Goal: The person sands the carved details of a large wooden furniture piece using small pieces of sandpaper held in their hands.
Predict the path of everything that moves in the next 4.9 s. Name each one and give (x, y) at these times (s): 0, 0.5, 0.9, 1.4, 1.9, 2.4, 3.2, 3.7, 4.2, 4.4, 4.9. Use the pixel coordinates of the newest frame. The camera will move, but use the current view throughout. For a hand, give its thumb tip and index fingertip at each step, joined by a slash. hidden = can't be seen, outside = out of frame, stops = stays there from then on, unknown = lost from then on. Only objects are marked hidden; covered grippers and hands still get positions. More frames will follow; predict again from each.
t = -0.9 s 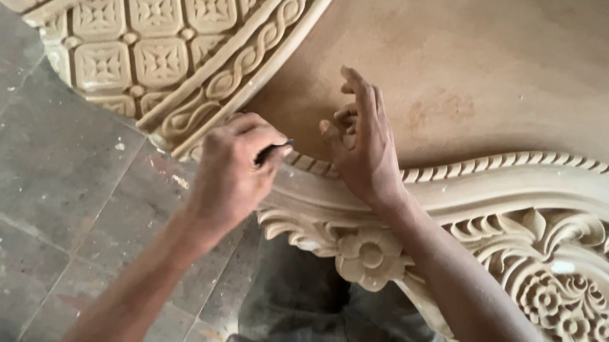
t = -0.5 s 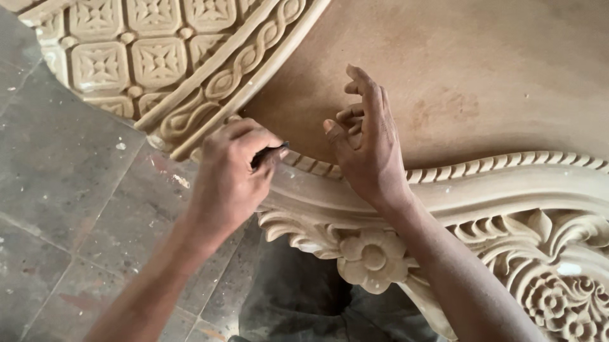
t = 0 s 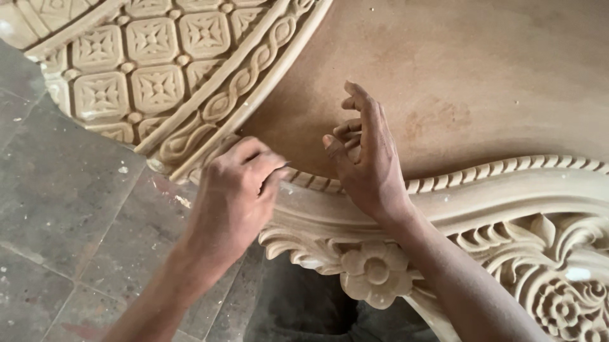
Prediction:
small dark piece of sandpaper: (273, 176) (305, 174) (284, 180) (279, 175) (283, 187) (304, 188) (301, 197) (300, 194) (325, 190) (312, 202) (318, 199)
left hand: (282, 173)/(281, 170) (297, 174)/(299, 166) (289, 186)/(287, 178) (296, 162)/(297, 158) (290, 182)/(289, 175) (316, 180)/(311, 177) (309, 195)/(308, 187) (301, 198)/(298, 191) (331, 189)/(327, 182) (320, 195)/(319, 190) (327, 197)/(325, 189)
right hand: (329, 141)/(350, 85) (330, 139)/(350, 83) (332, 137)/(354, 82) (332, 137)/(356, 83) (334, 137)/(355, 85) (341, 128)/(365, 88) (346, 135)/(372, 85) (369, 124)/(395, 83) (369, 121)/(388, 79) (372, 120)/(397, 77) (370, 120)/(396, 80)

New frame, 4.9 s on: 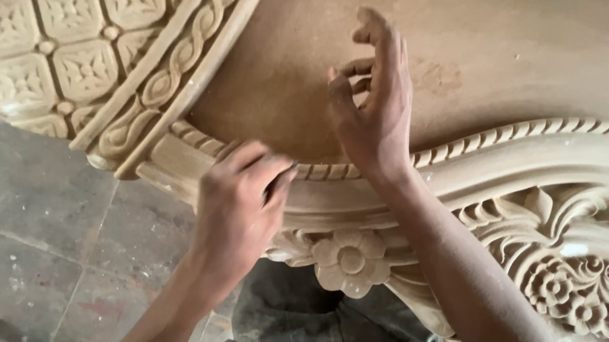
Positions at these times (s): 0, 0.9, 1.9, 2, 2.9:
small dark piece of sandpaper: (281, 177) (290, 173) (305, 176) (309, 173) (307, 171)
left hand: (291, 174)/(288, 165) (300, 167)/(298, 161) (311, 173)/(308, 166) (313, 175)/(309, 165) (308, 178)/(305, 167)
right hand: (339, 78)/(364, 22) (343, 81)/(371, 24) (342, 75)/(371, 15) (340, 73)/(372, 13) (338, 71)/(375, 6)

